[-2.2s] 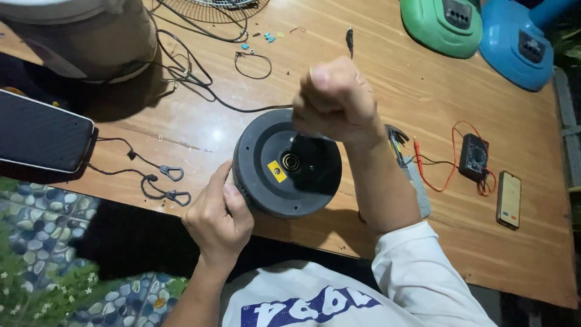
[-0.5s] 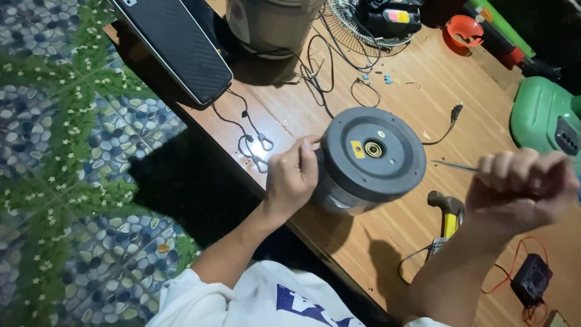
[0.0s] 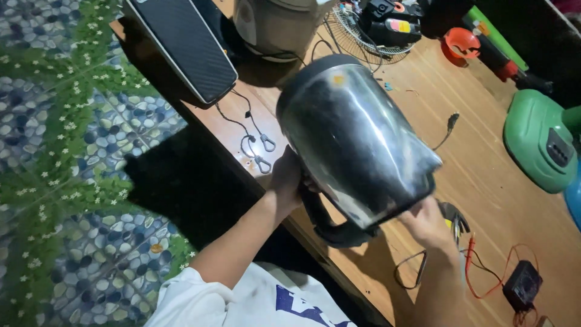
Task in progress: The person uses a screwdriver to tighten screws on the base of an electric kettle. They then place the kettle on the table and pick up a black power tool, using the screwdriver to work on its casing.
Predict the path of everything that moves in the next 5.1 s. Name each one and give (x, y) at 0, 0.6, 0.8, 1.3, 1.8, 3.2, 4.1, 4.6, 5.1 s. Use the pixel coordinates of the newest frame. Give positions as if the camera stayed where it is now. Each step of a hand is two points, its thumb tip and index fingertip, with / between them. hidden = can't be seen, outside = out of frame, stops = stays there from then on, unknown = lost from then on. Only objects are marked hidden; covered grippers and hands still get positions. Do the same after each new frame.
stainless steel electric kettle: (356, 145) (352, 139) (336, 132) (354, 117) (408, 98) (503, 80) (497, 66) (480, 47) (482, 43)
screwdriver with clear handle: (435, 184) (401, 199) (391, 204) (416, 175) (461, 162) (544, 140) (533, 99) (516, 72) (522, 66)
left hand: (299, 135)/(315, 150) (330, 161)/(348, 171) (328, 162)/(347, 170) (336, 177)/(358, 188) (339, 190)/(345, 201) (336, 201)/(337, 204) (334, 200)/(333, 205) (331, 201)/(338, 195) (331, 201)/(340, 195)
right hand: (388, 211)/(390, 189) (378, 190)/(373, 191) (369, 197)/(374, 172) (387, 158)/(399, 144) (436, 136)/(450, 124) (545, 109)/(553, 103) (526, 79)/(534, 79) (506, 53)/(519, 52) (505, 53)/(525, 50)

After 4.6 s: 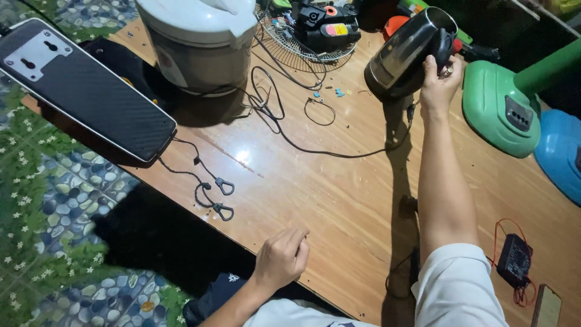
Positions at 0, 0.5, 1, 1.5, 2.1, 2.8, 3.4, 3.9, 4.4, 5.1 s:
screwdriver with clear handle: (444, 73) (446, 67) (354, 45) (317, 57) (338, 52) (367, 45) hidden hidden hidden hidden
black power tool body with knob: hidden hidden hidden (322, 19) (322, 19) (322, 19) (322, 19) (322, 19) (316, 29) (321, 21)
black tool with pink and yellow label: (335, 32) (335, 32) (335, 32) (335, 32) (329, 36) (355, 19) (369, 51) (343, 35) hidden hidden
right hand: (431, 58)/(441, 55) (429, 58)/(446, 53) (349, 52)/(354, 41) (319, 60)/(319, 62) (323, 59)/(337, 25) (359, 44)/(366, 20) (385, 48)/(372, 54) (345, 43)/(353, 36) (325, 47)/(329, 18) (337, 40)/(341, 11)

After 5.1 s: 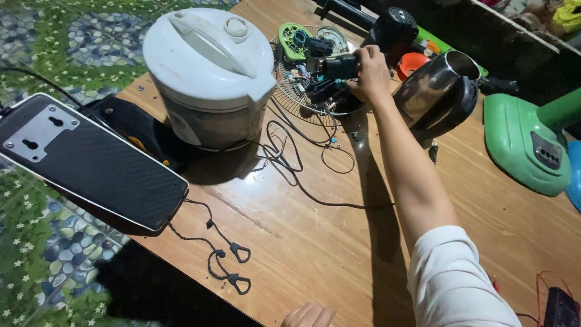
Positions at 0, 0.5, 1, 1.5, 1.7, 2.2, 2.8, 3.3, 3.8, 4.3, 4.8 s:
screwdriver with clear handle: hidden hidden (404, 214) (386, 294) (393, 289) (376, 284) stops
black power tool body with knob: (338, 66) (388, 64) (379, 211) (363, 296) (351, 301) (350, 311) (350, 318) (352, 321) (349, 316) (354, 318) (359, 321)
left hand: (327, 311)/(331, 312) (322, 318)/(329, 310) outside/(315, 274) (347, 316)/(342, 273) (339, 318)/(330, 282) (348, 323)/(329, 282) (335, 326)/(326, 292) outside/(328, 294) outside/(330, 294) outside/(334, 291) outside/(344, 294)
right hand: (353, 81)/(358, 52) (378, 74)/(393, 43) (386, 200)/(380, 191) (365, 290)/(366, 294) (378, 289)/(386, 273) (361, 288)/(369, 269) (358, 293)/(366, 282) (359, 297)/(368, 288) (353, 288)/(375, 294) (365, 289)/(380, 296) (337, 188)/(348, 170)

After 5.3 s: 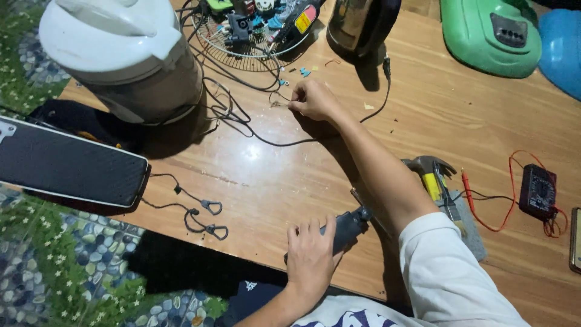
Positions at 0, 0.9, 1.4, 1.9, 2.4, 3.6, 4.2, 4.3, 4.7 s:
black power tool body with knob: (343, 231) (344, 236) (346, 235) (347, 237) (347, 236) (338, 236) (340, 248) (339, 249) (338, 254)
thin black wire loop: (282, 98) (274, 64) hidden hidden hidden hidden hidden hidden hidden
black power cord: (250, 85) (250, 85) (253, 85) outside (294, 47) (256, 93) hidden hidden hidden
left hand: (345, 247)/(329, 216) (342, 253)/(331, 218) (343, 254)/(332, 218) (345, 253)/(332, 219) (345, 254)/(333, 218) (339, 256)/(327, 227) (339, 265)/(331, 235) (338, 267)/(329, 238) (334, 275)/(332, 241)
right hand: (292, 106)/(297, 104) (281, 68)/(284, 77) (275, 71)/(282, 77) outside outside (360, 215)/(356, 206) (356, 234)/(366, 226) (356, 236)/(365, 228) (362, 254)/(370, 241)

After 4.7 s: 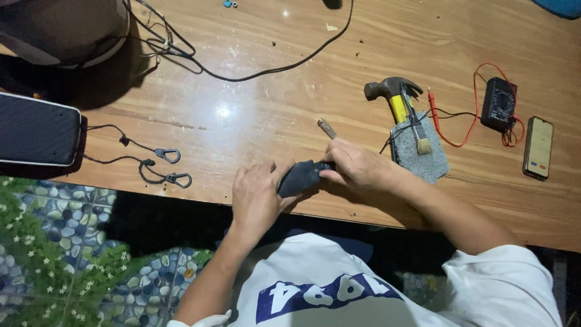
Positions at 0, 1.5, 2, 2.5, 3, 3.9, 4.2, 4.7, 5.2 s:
black power tool body with knob: (298, 179) (301, 180) (303, 179) (302, 178) (303, 177) (294, 176) (289, 173) (281, 169) (280, 175)
left hand: (298, 200)/(291, 167) (299, 198)/(290, 170) (301, 200)/(292, 172) (305, 196)/(292, 167) (303, 195)/(291, 167) (299, 194)/(284, 164) (295, 191)/(278, 161) (284, 190)/(270, 158) (287, 193)/(269, 162)
right hand: (321, 175)/(327, 161) (319, 175)/(323, 150) (317, 184)/(319, 153) (330, 164)/(319, 152) (323, 165)/(320, 145) (320, 162)/(310, 149) (307, 158)/(303, 141) (301, 154)/(296, 142) (300, 161)/(289, 146)

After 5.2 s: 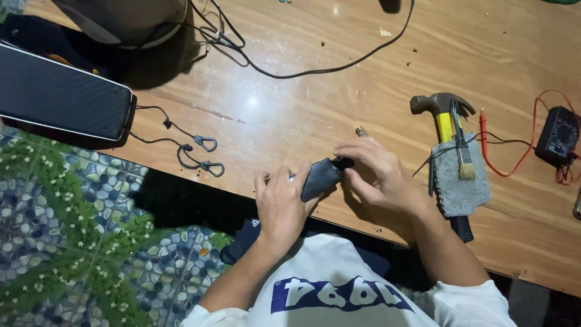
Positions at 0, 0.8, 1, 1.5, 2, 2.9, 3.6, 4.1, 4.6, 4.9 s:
right hand: (344, 171)/(335, 154) (343, 170)/(334, 154) (341, 170)/(336, 150) (336, 178)/(340, 145) (337, 178)/(340, 141) (342, 171)/(341, 150) (343, 173)/(337, 153) (344, 171)/(335, 157) (342, 176)/(336, 154) (345, 172)/(330, 162)

